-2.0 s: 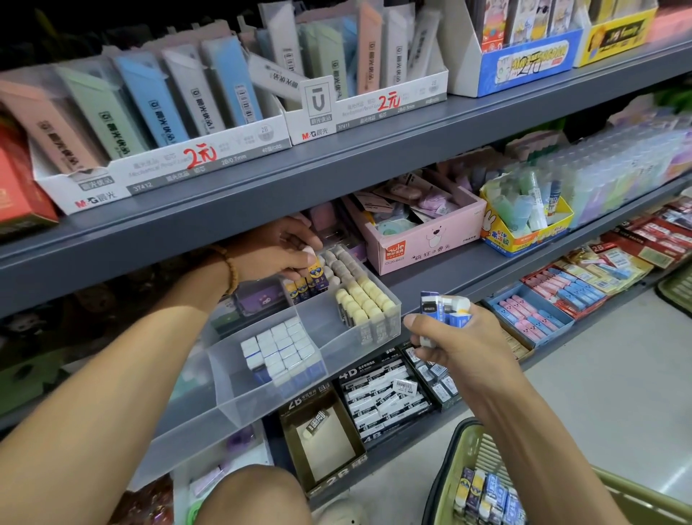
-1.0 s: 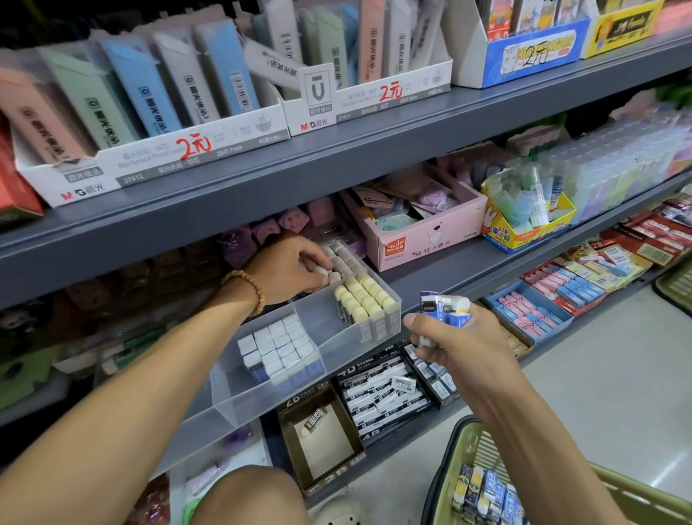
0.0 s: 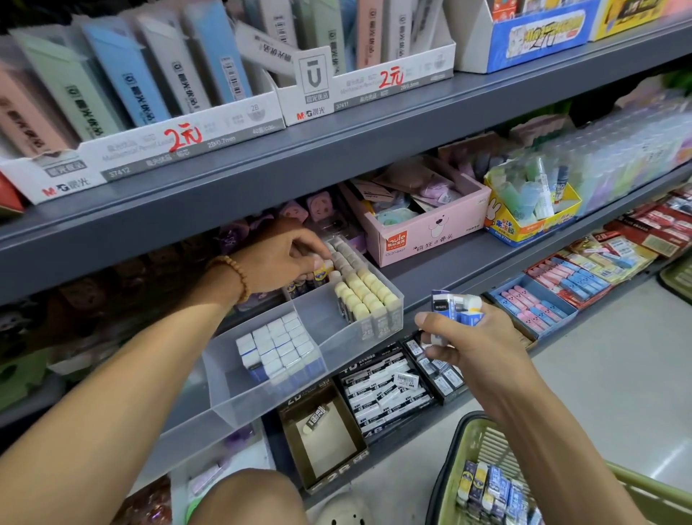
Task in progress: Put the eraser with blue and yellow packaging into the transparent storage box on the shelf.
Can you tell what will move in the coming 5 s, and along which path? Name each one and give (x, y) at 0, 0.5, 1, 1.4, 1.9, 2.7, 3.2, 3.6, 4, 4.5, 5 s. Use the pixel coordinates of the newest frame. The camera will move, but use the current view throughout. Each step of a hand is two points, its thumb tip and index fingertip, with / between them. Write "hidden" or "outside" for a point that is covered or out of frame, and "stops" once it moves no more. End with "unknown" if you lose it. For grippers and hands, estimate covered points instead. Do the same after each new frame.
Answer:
bunch of blue and yellow erasers: (456, 308) (459, 311) (452, 313) (435, 314) (416, 300) (419, 293) (424, 295) (421, 303) (415, 304) (406, 291) (377, 332)
blue and yellow eraser: hidden hidden hidden (403, 308) (353, 301) (289, 257) (301, 256) (308, 268) (308, 271) hidden hidden
blue and white eraser: hidden hidden hidden hidden hidden hidden hidden hidden hidden (364, 303) (247, 361)
left hand: (322, 261)/(329, 259) (330, 269)/(338, 260) (325, 282)/(331, 268) (325, 270)/(326, 260) (337, 308)/(351, 286) (300, 264)/(285, 247) (310, 267)/(310, 254) (316, 280)/(313, 264) (310, 281)/(312, 261) (361, 287)/(369, 275) (244, 350)/(248, 337)
right hand: (412, 316)/(430, 315) (415, 318)/(433, 315) (408, 324)/(426, 315) (390, 335)/(403, 315) (362, 315)/(374, 296) (373, 294)/(392, 292) (379, 298)/(396, 294) (379, 313)/(385, 305) (380, 320)/(379, 310) (364, 303)/(372, 298) (333, 344)/(336, 331)

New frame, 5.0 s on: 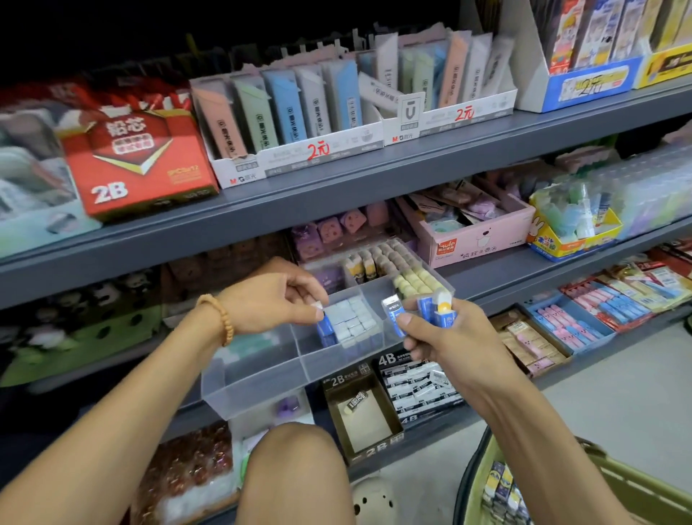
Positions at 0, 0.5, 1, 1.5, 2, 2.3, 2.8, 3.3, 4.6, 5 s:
bunch of blue and yellow erasers: (434, 311) (416, 329) (408, 325) (416, 335) (412, 343) (399, 337) (413, 331) (419, 327) (422, 329) (417, 334)
blue and white eraser: (396, 316) (376, 336) (334, 324) (325, 332) (325, 338) hidden hidden hidden hidden hidden
blue and white eraser: hidden hidden hidden (390, 338) (380, 345) (361, 341) (305, 328) (316, 346) (328, 338) (331, 351)
blue and yellow eraser: hidden hidden hidden hidden hidden (393, 331) (408, 324) (413, 320) (417, 322) (411, 326)
blue and white eraser: hidden hidden hidden hidden hidden (408, 345) (421, 339) (426, 336) (429, 337) (425, 343)
left hand: (323, 317)/(326, 307) (331, 340)/(336, 328) (332, 318)/(332, 305) (333, 338)/(333, 328) (329, 354)/(333, 332) (347, 327)/(350, 318) (306, 325)/(308, 315) (320, 347)/(323, 338) (333, 338)/(333, 327) (327, 341)/(335, 337)
right hand: (397, 317)/(399, 308) (378, 339)/(381, 330) (379, 312)/(380, 312) (372, 336)/(379, 343) (372, 356)/(370, 348) (356, 355)/(360, 344) (384, 326)/(394, 350) (388, 323)/(391, 344) (391, 325)/(394, 341) (387, 336)/(390, 349)

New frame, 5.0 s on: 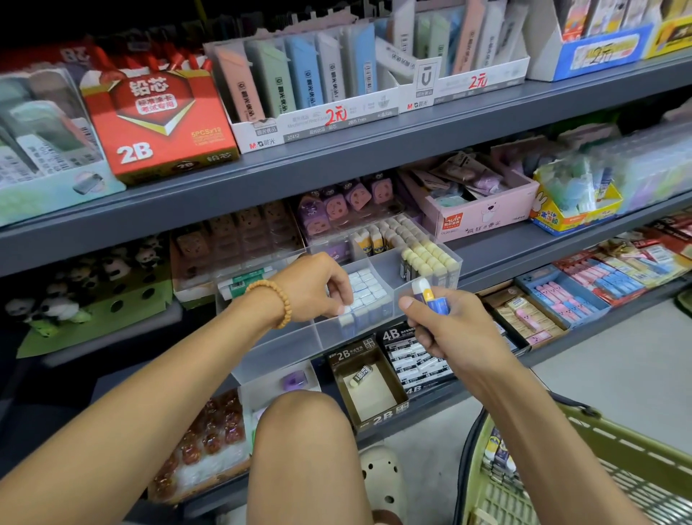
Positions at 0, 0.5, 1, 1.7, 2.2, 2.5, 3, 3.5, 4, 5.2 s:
blue and yellow eraser: (425, 291) (397, 299) (364, 234) (379, 239) (381, 240) (380, 240) hidden hidden hidden hidden
blue and white eraser: (439, 306) (423, 308) (462, 292) (482, 274) (468, 270) (465, 270) (422, 267) (344, 278) (321, 285) (315, 298)
left hand: (342, 309)/(349, 304) (389, 290)/(391, 287) (358, 227)/(360, 217) (379, 234)/(383, 230) (383, 245)/(387, 236) (384, 248)/(387, 237) (420, 271)/(423, 257) (343, 284)/(350, 268) (320, 289)/(325, 286) (450, 337)/(461, 339)
right hand: (401, 301)/(405, 313) (383, 309)/(381, 305) (454, 300)/(443, 272) (480, 276)/(480, 266) (469, 270)/(474, 262) (469, 269)/(472, 261) (429, 271)/(433, 257) (401, 299)/(395, 297) (465, 365)/(454, 373) (537, 386)/(516, 389)

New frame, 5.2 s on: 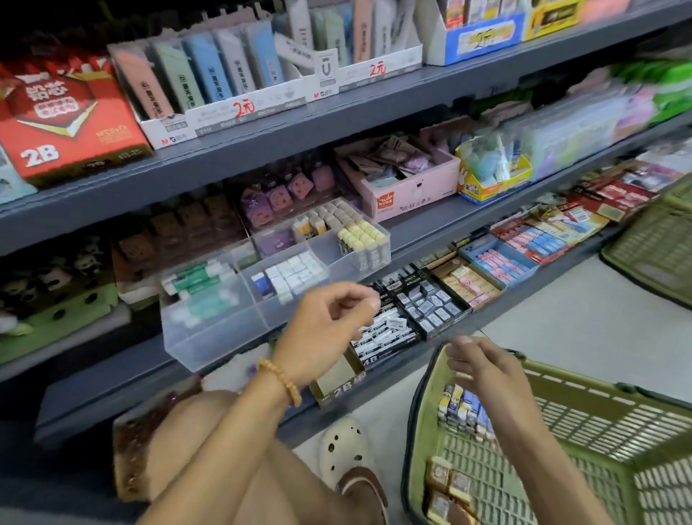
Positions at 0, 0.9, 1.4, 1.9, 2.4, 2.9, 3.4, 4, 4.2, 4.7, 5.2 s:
bunch of blue and yellow erasers: (469, 411) (469, 411) (476, 407) (473, 409) (498, 385) (489, 331) (438, 285) (444, 261) (446, 260) (427, 256) (423, 252)
blue and yellow eraser: hidden hidden hidden hidden hidden (463, 323) (405, 278) (341, 215) (347, 231) (311, 221) (318, 224)
left hand: (375, 301)/(383, 302) (436, 369)/(433, 383) (434, 368)/(434, 395) (435, 369)/(435, 394) (440, 357)/(438, 379) (465, 324)/(460, 315) (407, 283)/(416, 268) (339, 206)/(345, 195) (348, 225)/(354, 213) (310, 213)/(317, 203) (319, 221)/(323, 212)
right hand: (459, 338)/(444, 343) (493, 409)/(501, 415) (460, 388)/(487, 418) (459, 394)/(486, 410) (486, 380)/(487, 367) (467, 337)/(464, 316) (417, 282)/(409, 271) (418, 259)/(430, 248) (422, 257)/(430, 248) (403, 253)/(412, 243) (402, 252)/(410, 242)

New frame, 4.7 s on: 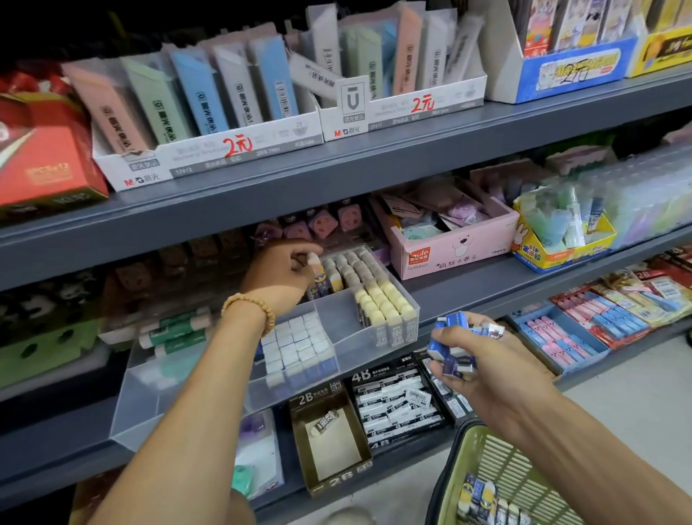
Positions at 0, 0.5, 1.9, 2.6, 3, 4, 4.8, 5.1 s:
bunch of blue and yellow erasers: (458, 344) (453, 337) (436, 336) (390, 302) (351, 343) (341, 356) (329, 364) (335, 375)
blue and white eraser: hidden hidden (414, 331) (355, 314) (240, 335) (257, 358) hidden hidden
blue and white eraser: hidden hidden hidden hidden hidden (321, 340) (233, 334) (243, 353)
left hand: (317, 263)/(327, 251) (327, 273)/(333, 262) (351, 271)/(351, 263) (348, 305)/(354, 291) (237, 318)/(239, 311) (258, 342)/(257, 341) (229, 334)/(237, 314) (247, 348)/(253, 337)
right hand: (426, 334)/(439, 322) (425, 330)/(437, 319) (406, 336)/(416, 309) (346, 324)/(362, 296) (309, 341)/(330, 318) (294, 352)/(314, 331) (290, 368)/(293, 333) (298, 369)/(305, 350)

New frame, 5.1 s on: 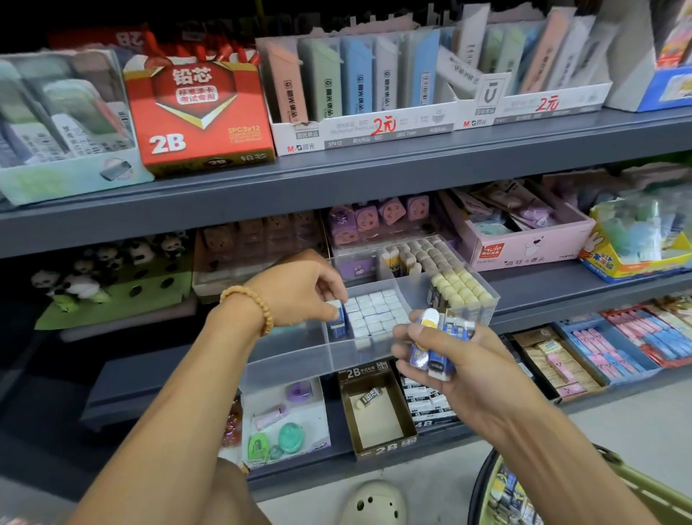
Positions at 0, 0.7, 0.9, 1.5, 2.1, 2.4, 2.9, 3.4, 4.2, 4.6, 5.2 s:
bunch of blue and yellow erasers: (443, 343) (444, 339) (438, 336) (498, 300) (535, 297) (538, 301) (536, 307) (533, 310) (499, 279) (462, 320) (454, 334)
blue and yellow eraser: (426, 331) (421, 326) (409, 331) (392, 251) (399, 262) (413, 265) (421, 268) (421, 275) hidden hidden hidden
blue and white eraser: hidden hidden hidden hidden hidden hidden (517, 294) (511, 297) (441, 276) (339, 305) (345, 326)
left hand: (340, 313)/(345, 304) (347, 329)/(348, 314) (370, 304)/(365, 305) (386, 239)/(392, 226) (406, 257)/(412, 250) (419, 265)/(425, 257) (427, 264)/(430, 256) (416, 269)/(425, 261) (437, 274)/(449, 258) (339, 308)/(348, 293) (345, 331)/(349, 320)
right hand: (409, 333)/(404, 320) (402, 342)/(402, 324) (394, 346)/(398, 334) (460, 291)/(457, 289) (499, 286)/(501, 286) (499, 290)/(504, 290) (501, 294)/(504, 295) (495, 297)/(497, 297) (454, 274)/(463, 264) (422, 319)/(424, 311) (414, 324)/(421, 318)

